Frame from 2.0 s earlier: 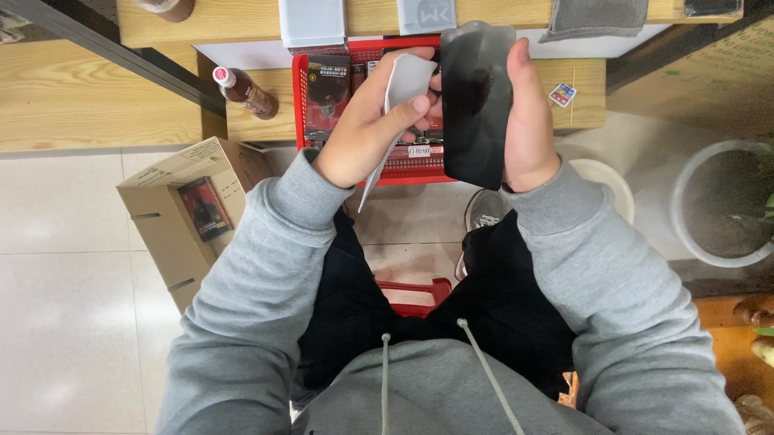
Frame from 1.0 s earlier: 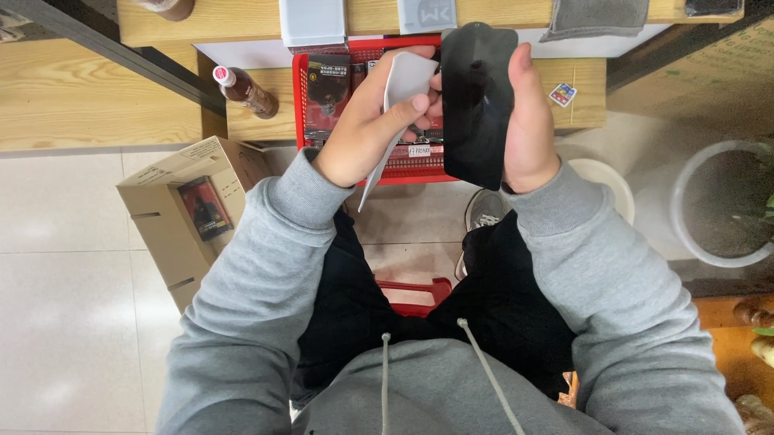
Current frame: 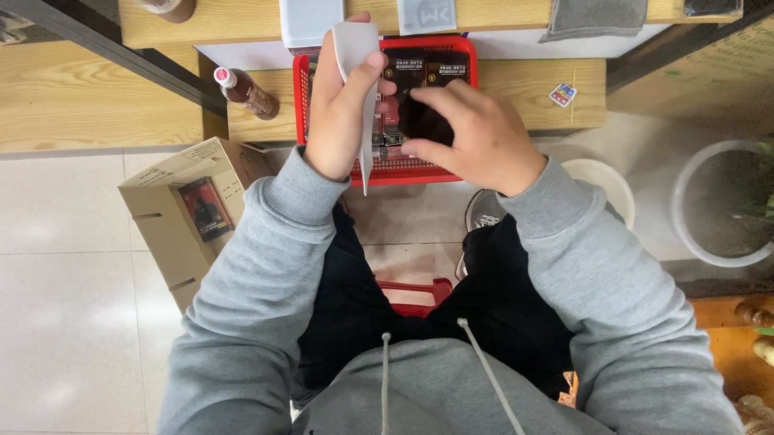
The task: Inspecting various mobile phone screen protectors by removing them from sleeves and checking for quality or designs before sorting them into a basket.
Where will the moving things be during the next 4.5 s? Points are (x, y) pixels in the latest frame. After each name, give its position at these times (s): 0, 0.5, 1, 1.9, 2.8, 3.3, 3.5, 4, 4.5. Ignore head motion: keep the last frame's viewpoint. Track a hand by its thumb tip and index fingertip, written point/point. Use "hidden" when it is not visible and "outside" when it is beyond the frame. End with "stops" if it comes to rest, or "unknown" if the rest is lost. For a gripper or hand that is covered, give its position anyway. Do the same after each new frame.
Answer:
black glass screen protector: (423, 118) (436, 208) (419, 222) (516, 47) (497, 61) (450, 78) (430, 78) (415, 84) hidden
white paper sleeve: (365, 97) (374, 103) (391, 95) (404, 85) (414, 98) (412, 109) (409, 139) (410, 146) (413, 128)
left hand: (378, 55)/(369, 22) (387, 62)/(382, 25) (383, 56)/(394, 75) (398, 81)/(403, 74) (406, 103)/(422, 95) (427, 105)/(417, 112) (426, 104)/(396, 129) (423, 94)/(417, 87) (409, 78)/(413, 85)
right hand: (405, 148)/(415, 94) (432, 230)/(408, 191) (446, 238)/(380, 191) (607, 18)/(570, 9) (538, 35)/(573, 7) (500, 73)/(510, 12) (453, 82)/(463, 27) (427, 123)/(420, 75) (440, 105)/(442, 71)

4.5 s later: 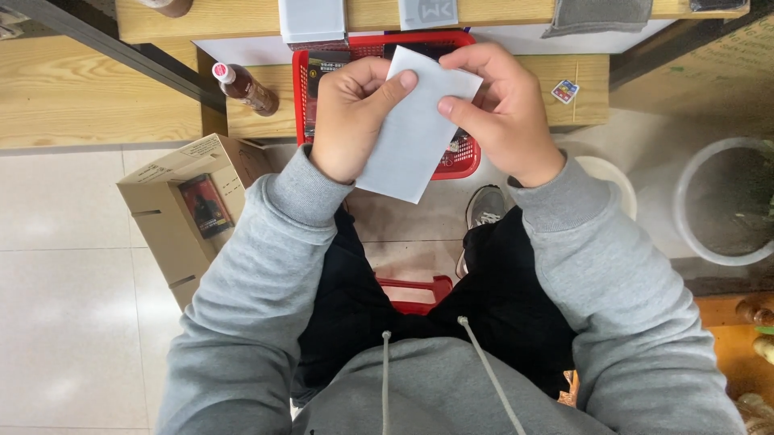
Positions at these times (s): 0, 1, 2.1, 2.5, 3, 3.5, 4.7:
white paper sleeve: (415, 126) (384, 111) (442, 135) (415, 160) (369, 114) (404, 54) outside
left hand: (410, 74)/(415, 81) (331, 48)/(344, 79) (438, 120)/(433, 146) (412, 94)/(427, 101) (299, 30)/(338, 53) (392, 53)/(388, 56) outside
right hand: (442, 102)/(444, 67) (399, 190)/(409, 208) (494, 62)/(505, 107) (455, 91)/(458, 104) (395, 171)/(409, 205) (423, 117)/(421, 153) (405, 179)/(391, 154)

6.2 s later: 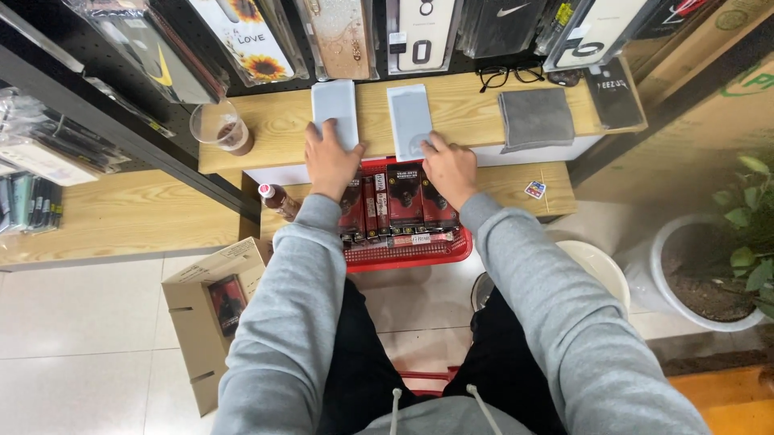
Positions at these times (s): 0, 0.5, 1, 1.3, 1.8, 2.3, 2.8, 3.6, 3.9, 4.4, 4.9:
white paper sleeve with logo: (410, 121) (412, 126) (412, 125) (413, 122) (414, 123) (411, 124) (413, 125) (411, 139) (392, 159) (414, 200) (405, 208)
left hand: (363, 147)/(335, 122) (361, 149)/(335, 126) (383, 140)/(384, 126) (421, 181)/(410, 156) (422, 169)/(413, 155) (419, 162)/(408, 146) (415, 164)/(402, 146) (395, 146)/(371, 135) (374, 125)/(410, 119) (403, 162)/(451, 175) (389, 185)/(434, 181)
right hand: (427, 159)/(422, 147) (426, 166)/(426, 163) (429, 151)/(442, 146) (430, 151)/(437, 152) (437, 147)/(443, 147) (429, 148)/(435, 150) (425, 153)/(430, 153) (436, 170)/(436, 155) (427, 201)/(423, 192) (402, 242)/(410, 249) (395, 250)/(402, 257)

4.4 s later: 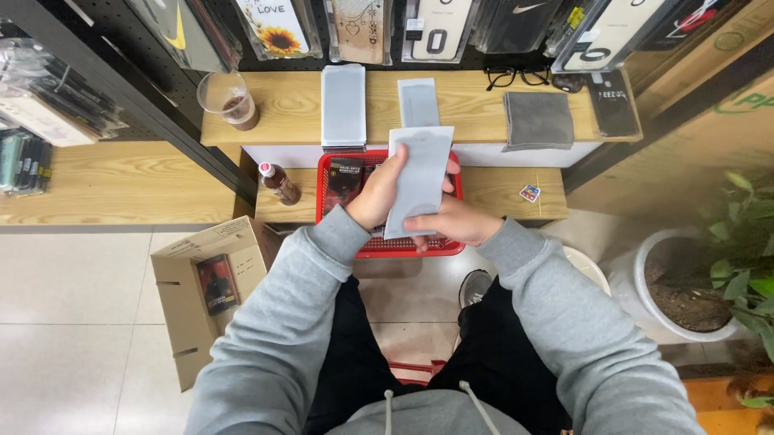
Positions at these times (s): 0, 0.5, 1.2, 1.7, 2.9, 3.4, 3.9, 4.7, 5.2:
white paper sleeve with logo: (418, 181) (409, 188) (412, 182) (408, 167) (401, 187) (406, 210) (432, 245) (437, 259) (413, 289)
black screen protector with eagle print: hidden hidden hidden hidden (405, 130) (425, 152) (463, 172) (498, 163) (423, 225)
left hand: (413, 138)/(457, 159) (398, 159)/(440, 163) (397, 160)/(447, 174) (400, 156)/(402, 167) (396, 154)/(440, 172) (400, 161)/(442, 199) (434, 195)/(475, 237) (434, 211)/(484, 231) (400, 181)/(454, 203)
right hand: (402, 224)/(409, 231) (395, 231)/(401, 238) (397, 234)/(408, 244) (398, 208)/(398, 210) (395, 220)/(390, 212) (466, 149)/(449, 150) (473, 145)/(475, 148) (555, 111)/(510, 103) (462, 166)/(421, 159)

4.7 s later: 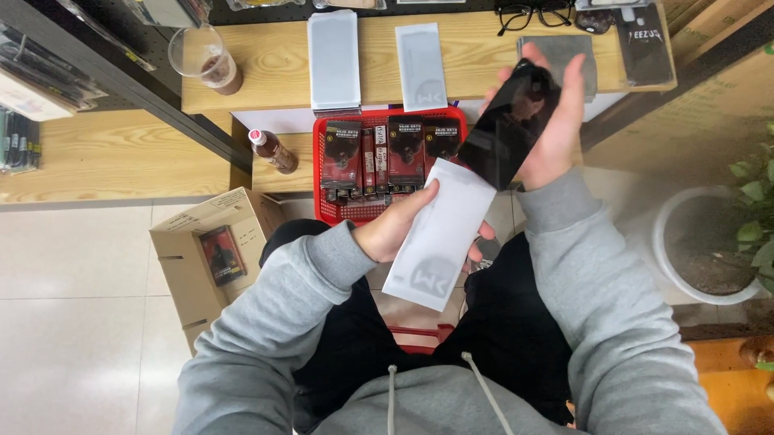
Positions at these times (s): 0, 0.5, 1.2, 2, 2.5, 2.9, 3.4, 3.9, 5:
white paper sleeve with logo: (439, 236) (414, 268) (401, 250) (362, 215) (390, 246) (386, 256) (378, 241) (387, 252) (378, 242)
black screen protector with eagle print: (509, 124) (424, 198) (401, 180) (377, 164) (393, 175) (408, 190) (385, 170) (397, 181) (386, 167)
left hand: (434, 183)/(491, 203) (396, 149)/(458, 172) (365, 141)/(403, 134) (333, 122)/(397, 123) (360, 127)/(414, 127) (389, 142)/(429, 146) (348, 124)/(411, 141) (372, 137)/(425, 130) (353, 127)/(408, 132)
right hand: (580, 58)/(525, 50) (467, 128)/(421, 122) (417, 186)/(392, 138) (397, 276)/(360, 232) (403, 231)/(373, 190) (439, 171)/(412, 127) (394, 269)/(358, 220) (408, 229)/(373, 181) (382, 275)/(351, 229)

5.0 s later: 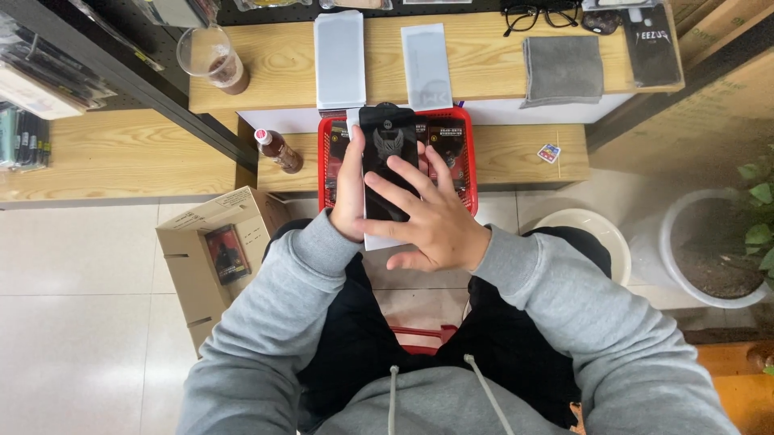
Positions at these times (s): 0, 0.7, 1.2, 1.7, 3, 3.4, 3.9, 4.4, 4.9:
white paper sleeve with logo: (381, 242) (383, 257) (389, 257) (401, 249) (362, 197) (357, 180) (365, 189) stops
black screen protector with eagle print: (389, 167) (413, 195) (412, 190) (408, 176) (349, 141) (357, 141) stops
left hand: (356, 127)/(412, 133) (397, 153)/(437, 161) (392, 150)/(442, 159) (376, 135)/(418, 133) (294, 117)/(311, 86) (310, 117)/(319, 90) (296, 119)/(325, 96) (297, 117)/(330, 99) (302, 116)/(340, 101)
right hand: (385, 275)/(354, 229) (426, 200)/(402, 143) (443, 167)/(429, 106) (441, 165)/(438, 101) (407, 249)/(381, 195) (407, 251)/(382, 196) (421, 220)/(406, 161) (425, 219)/(408, 163) (428, 216)/(411, 159)

